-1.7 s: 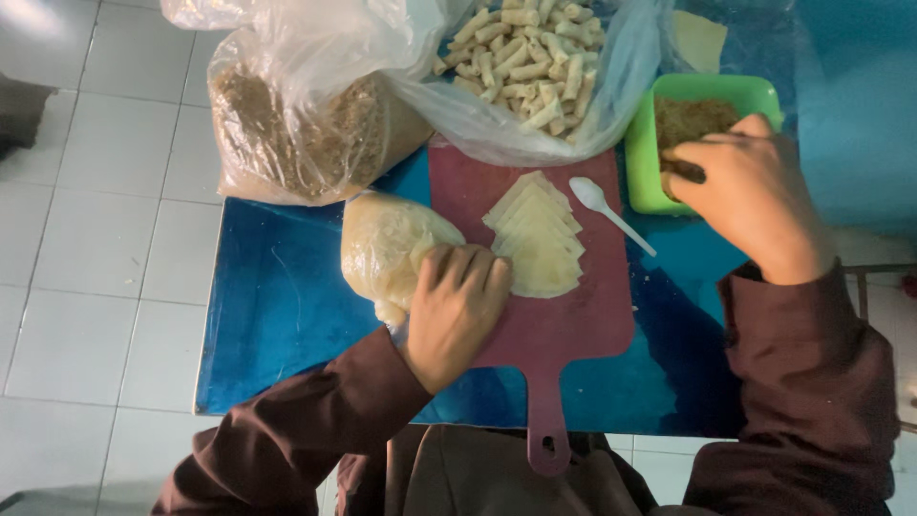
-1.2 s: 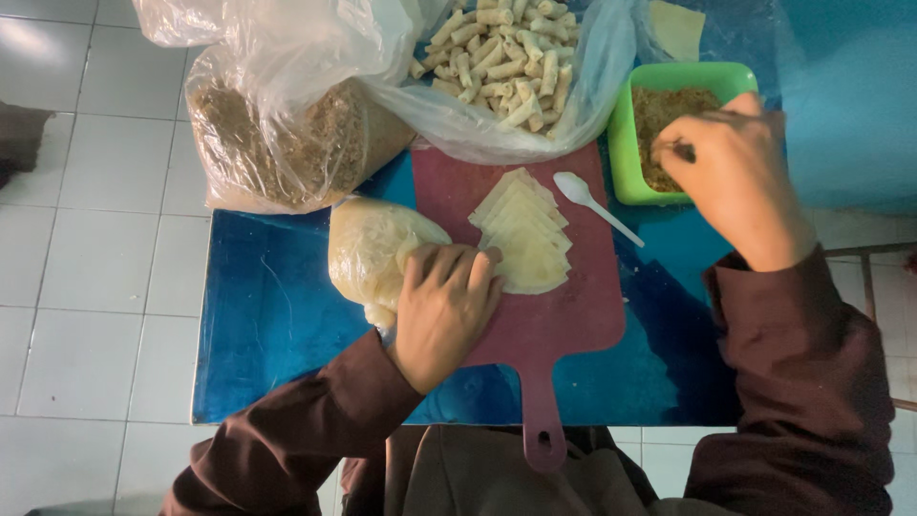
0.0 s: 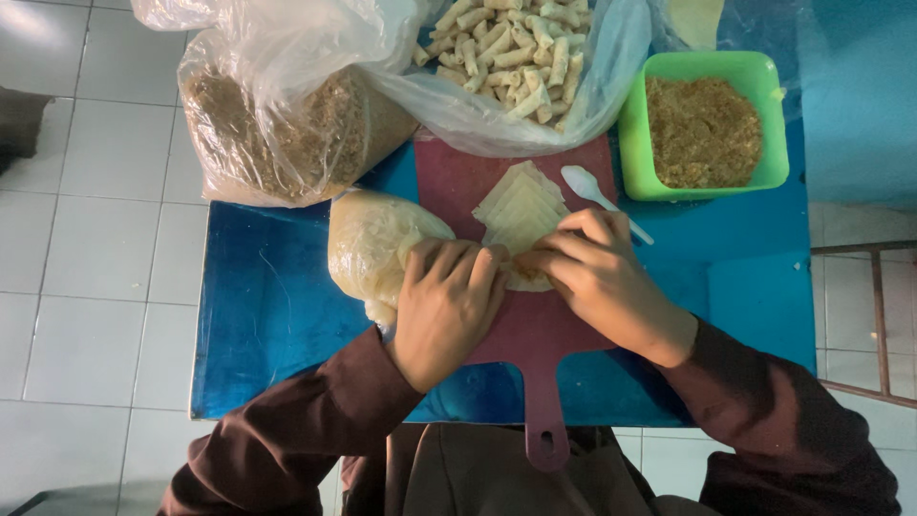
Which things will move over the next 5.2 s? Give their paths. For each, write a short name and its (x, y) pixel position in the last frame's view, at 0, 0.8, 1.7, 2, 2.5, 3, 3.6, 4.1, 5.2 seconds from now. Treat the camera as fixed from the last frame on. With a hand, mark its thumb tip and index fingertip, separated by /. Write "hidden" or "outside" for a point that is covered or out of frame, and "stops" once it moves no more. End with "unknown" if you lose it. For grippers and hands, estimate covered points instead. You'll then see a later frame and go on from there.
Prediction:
left hand: (503, 273)/(496, 255) (506, 275)/(505, 251) (501, 290)/(517, 260) (507, 293)/(522, 268) (515, 286)/(524, 250) (512, 285)/(522, 247) (507, 299)/(521, 282) (509, 276)/(503, 267) (516, 269)/(519, 256)
right hand: (549, 274)/(523, 263) (541, 279)/(528, 266) (568, 279)/(579, 269) (564, 284)/(570, 270) (542, 282)/(545, 263) (543, 286)/(533, 269) (546, 288)/(532, 272) (533, 296)/(533, 265) (537, 285)/(530, 264)

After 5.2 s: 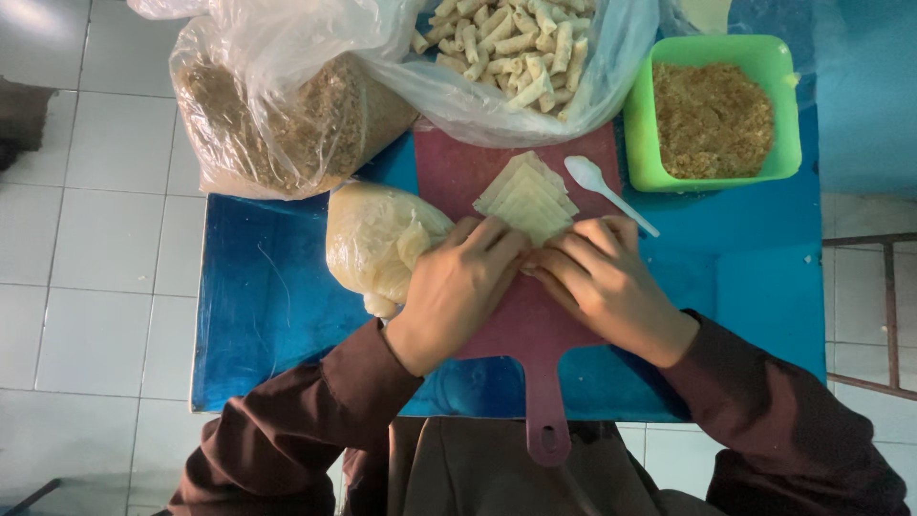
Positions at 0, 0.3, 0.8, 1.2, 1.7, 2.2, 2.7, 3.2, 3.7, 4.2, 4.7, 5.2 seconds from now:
thin pale spring roll wrapper: (529, 258) (526, 260) (521, 262) (520, 261) (532, 263) (535, 257) (529, 259) (530, 259) (531, 253) (531, 248) (532, 235) (532, 224)
left hand: (519, 262)/(522, 249) (496, 291)/(524, 265) (492, 297)/(516, 275) (487, 300)/(522, 270) (509, 272)/(529, 238) (529, 259)/(524, 248) (523, 251)/(523, 239) (512, 269)/(518, 248) (511, 274)/(521, 248) (498, 272)/(519, 232) (502, 263)/(516, 233) (506, 251)/(519, 200)
right hand: (540, 278)/(533, 257) (542, 277)/(533, 256) (540, 273)/(534, 258) (538, 274)/(533, 258) (549, 274)/(539, 262) (545, 276)/(538, 261) (547, 269)/(540, 248) (540, 272)/(540, 258) (544, 260)/(545, 247) (542, 263)/(541, 248) (547, 234)/(543, 219) (558, 236)/(556, 228)

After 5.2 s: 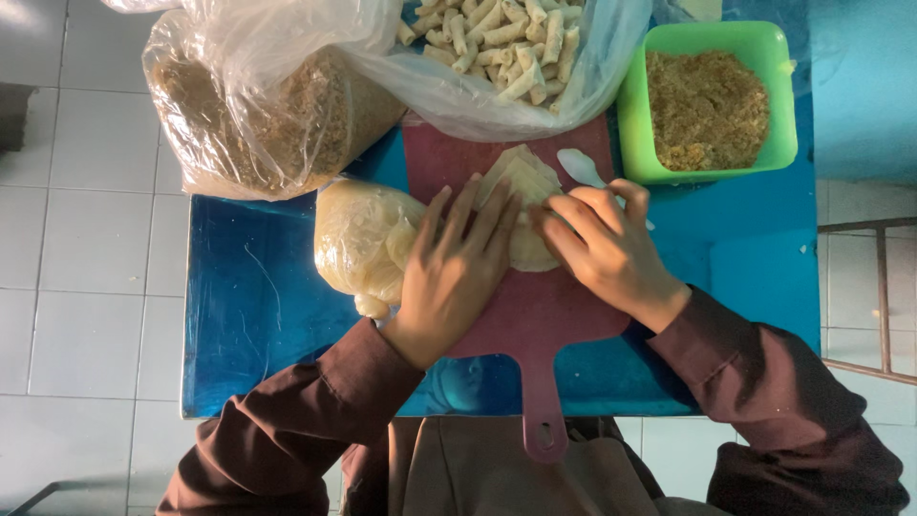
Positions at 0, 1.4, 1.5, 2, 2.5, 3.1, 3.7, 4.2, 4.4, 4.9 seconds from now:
pinch of brown shredded filling: hidden (664, 103) (662, 100) (592, 167) (519, 239) (525, 243) hidden hidden hidden hidden
left hand: (500, 245)/(512, 194) (485, 250)/(487, 237) (485, 248)/(490, 232) (502, 245)/(491, 231) (505, 239)/(494, 238) (513, 239)/(502, 239) (513, 261)/(521, 238) (512, 269)/(529, 248) stops
right hand: (553, 229)/(550, 221) (665, 106)/(668, 105) (666, 105)/(670, 106) (557, 215)/(556, 204) (537, 251)/(526, 237) (540, 245)/(552, 238) (571, 256)/(582, 244) (568, 254)/(575, 238) (558, 255)/(560, 232) (560, 252)/(572, 232)

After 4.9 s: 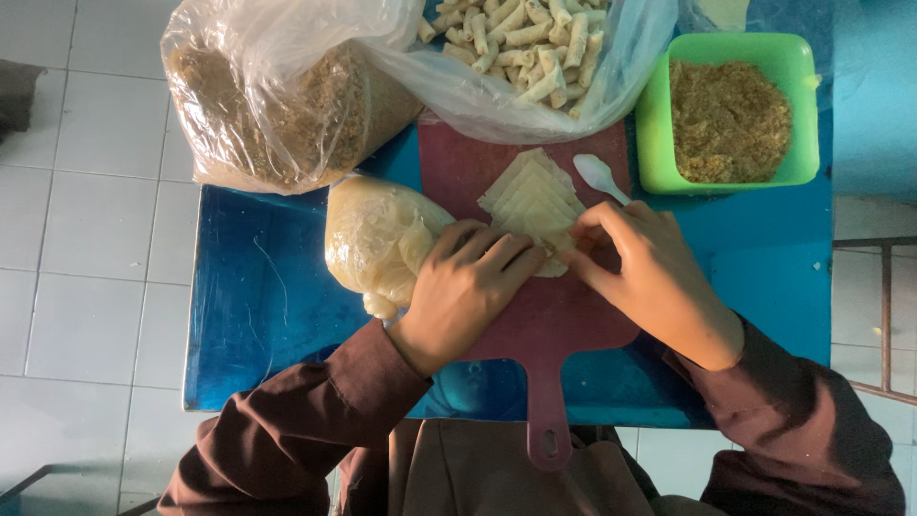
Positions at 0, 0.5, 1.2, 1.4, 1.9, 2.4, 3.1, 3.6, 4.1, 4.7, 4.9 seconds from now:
left hand: (515, 275)/(537, 249) (521, 274)/(536, 256) (517, 274)/(530, 251) (516, 276)/(530, 253) (513, 283)/(529, 264) (514, 273)/(523, 255) (531, 256)/(526, 244) (533, 243)/(522, 243) stops
right hand: (568, 258)/(581, 238) (564, 254)/(556, 239) (581, 241)/(577, 229) (581, 264)/(557, 250) (573, 272)/(555, 252) (565, 283)/(553, 276) (573, 266)/(572, 255) (562, 269)/(564, 257) (568, 261)/(568, 254) (567, 275)/(566, 263) (551, 275)/(551, 258)

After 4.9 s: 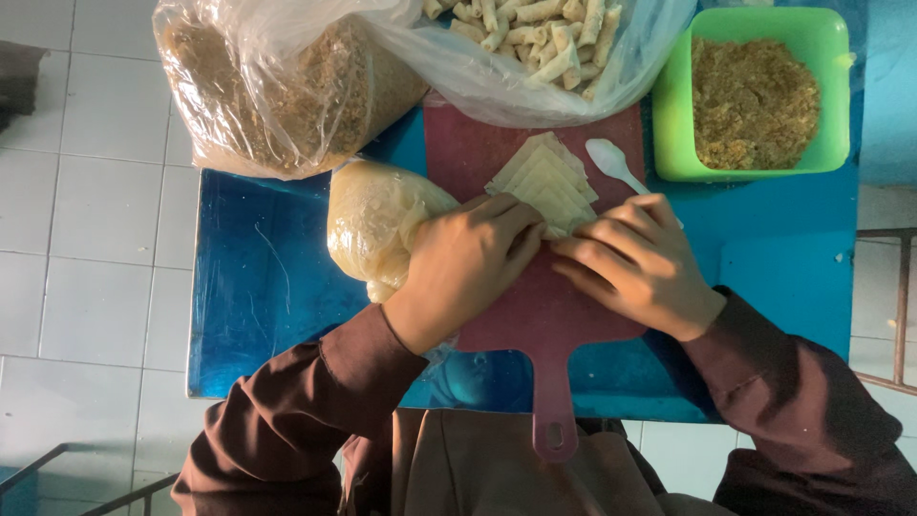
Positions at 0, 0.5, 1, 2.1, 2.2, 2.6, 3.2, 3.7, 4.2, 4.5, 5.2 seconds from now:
right hand: (560, 264)/(560, 246) (559, 248)/(554, 240) (553, 249)/(549, 240) (554, 264)/(555, 252) (564, 259)/(568, 250) (565, 251)/(567, 239) (570, 267)/(570, 257) (563, 236)/(567, 224) (561, 242)/(559, 229) (559, 243)/(563, 227) (562, 235)/(556, 219)

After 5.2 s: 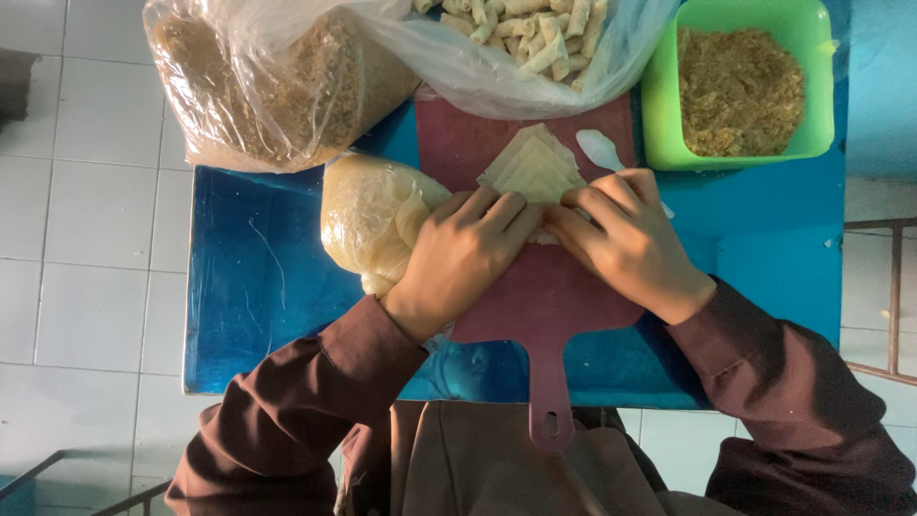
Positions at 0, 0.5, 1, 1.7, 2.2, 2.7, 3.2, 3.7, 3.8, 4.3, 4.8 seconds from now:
thin pale spring roll wrapper: (543, 219) (540, 219) (545, 213) (539, 199) (540, 197) (545, 183) (554, 185) (547, 178) (545, 173) (537, 159) hidden
left hand: (524, 233)/(533, 211) (513, 230)/(522, 215) (530, 227)/(521, 213) (509, 226)/(526, 200) (523, 213)/(528, 187) (507, 230)/(525, 170) (516, 245)/(543, 198) (525, 262)/(545, 232) (518, 269)/(541, 229) (521, 263)/(544, 217) (522, 267)/(547, 230)
right hand: (556, 228)/(550, 213) (550, 230)/(552, 217) (548, 230)/(554, 210) (554, 210)/(550, 194) (550, 213)/(547, 196) (555, 198)/(556, 185) (569, 198)/(552, 185) (560, 194)/(546, 178) (563, 191)/(547, 174) (551, 167)/(556, 151) (664, 8)/(657, 13)

